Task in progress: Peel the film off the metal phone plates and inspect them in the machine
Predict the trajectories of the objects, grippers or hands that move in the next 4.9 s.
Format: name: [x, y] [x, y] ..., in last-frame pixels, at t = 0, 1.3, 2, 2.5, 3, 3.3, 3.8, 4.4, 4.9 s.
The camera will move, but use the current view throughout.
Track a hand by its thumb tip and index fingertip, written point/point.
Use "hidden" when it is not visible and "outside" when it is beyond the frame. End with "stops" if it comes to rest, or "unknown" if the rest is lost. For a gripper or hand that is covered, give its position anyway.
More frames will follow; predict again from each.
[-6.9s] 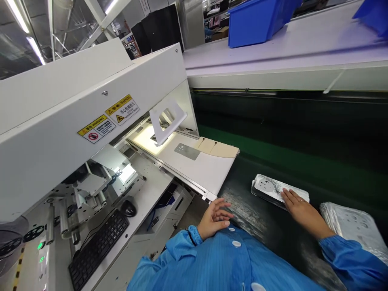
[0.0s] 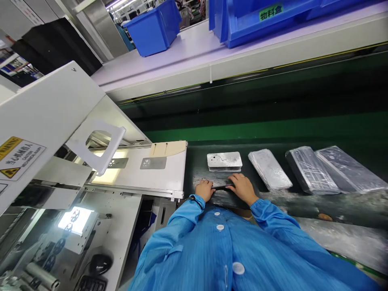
stack of metal phone plates: [222, 188] [213, 187] [211, 185] [212, 184] [215, 181] [216, 183] [211, 184] [211, 184] [212, 181]
clear plastic film: [222, 188] [213, 186] [211, 184] [212, 182] [217, 179] [229, 185] [214, 181] [212, 182] [213, 177]
right hand: [227, 184]/[227, 181] [214, 183]/[213, 187] [215, 184]/[210, 186] [214, 181]/[213, 185] [218, 176]/[216, 177] [235, 165]/[228, 167] [211, 179]/[210, 183] [214, 181]/[211, 183] [219, 176]/[214, 178]

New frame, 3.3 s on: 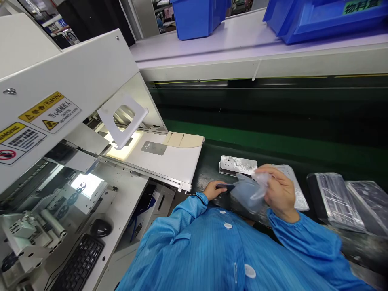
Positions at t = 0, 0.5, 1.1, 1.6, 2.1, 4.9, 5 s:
stack of metal phone plates: [226, 187] [222, 186] [223, 187] [225, 184] [226, 187] [226, 198] [225, 197]
clear plastic film: [250, 192] [227, 185] [226, 185] [229, 181] [246, 183] hidden hidden
left hand: [227, 191]/[227, 186] [226, 191]/[227, 188] [227, 193]/[226, 184] [227, 194]/[225, 184] [228, 194]/[226, 184] [233, 200]/[223, 196] [233, 199]/[224, 194]
right hand: [262, 174]/[252, 174] [225, 182]/[222, 185] [229, 184]/[224, 186] [236, 181]/[229, 182] [259, 179]/[255, 176] unknown

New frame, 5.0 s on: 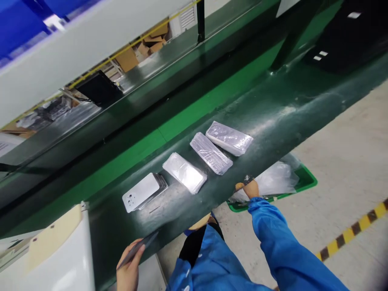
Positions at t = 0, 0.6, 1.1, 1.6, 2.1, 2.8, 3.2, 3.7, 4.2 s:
stack of metal phone plates: [138, 249] [104, 263] outside outside outside outside outside outside outside
left hand: [144, 244]/[141, 241] [82, 280]/[96, 251] outside outside outside outside outside outside outside
right hand: [242, 174]/[244, 172] [110, 263]/[127, 238] outside outside outside/[48, 280] outside outside/[31, 290] outside outside

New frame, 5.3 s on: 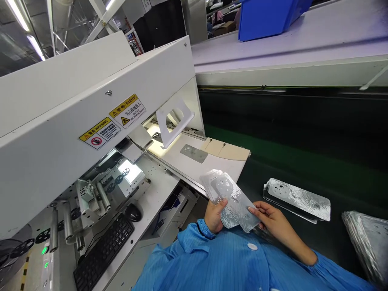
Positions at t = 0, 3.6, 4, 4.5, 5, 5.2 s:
stack of metal phone plates: [223, 198] [216, 200] [200, 197] [190, 200] [189, 196] [191, 195]
silver metal phone plate: [236, 202] [229, 201] [215, 198] [208, 164] stops
left hand: [227, 199]/[225, 188] [220, 200]/[216, 189] [203, 197]/[206, 188] [191, 196]/[195, 191] [191, 190]/[196, 188] [192, 190]/[196, 187]

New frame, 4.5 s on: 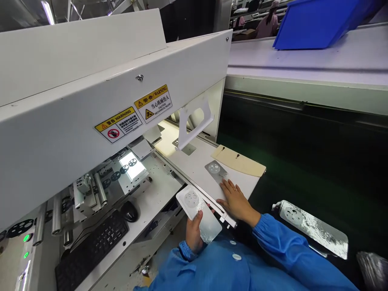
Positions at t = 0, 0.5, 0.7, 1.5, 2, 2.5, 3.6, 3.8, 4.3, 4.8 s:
silver metal phone plate: [219, 175] [219, 177] [218, 176] [216, 177] [233, 177] [229, 176] [229, 174] [228, 174] [228, 174] [222, 170]
left hand: [202, 210]/[204, 202] [203, 203]/[206, 200] [204, 203]/[206, 199] [199, 204]/[201, 198] [203, 205]/[206, 200] [198, 207]/[197, 198] stops
right hand: [219, 197]/[218, 184] [220, 197]/[219, 186] [222, 187]/[225, 177] [228, 181]/[228, 180] [222, 188]/[222, 178] [211, 185]/[217, 175] stops

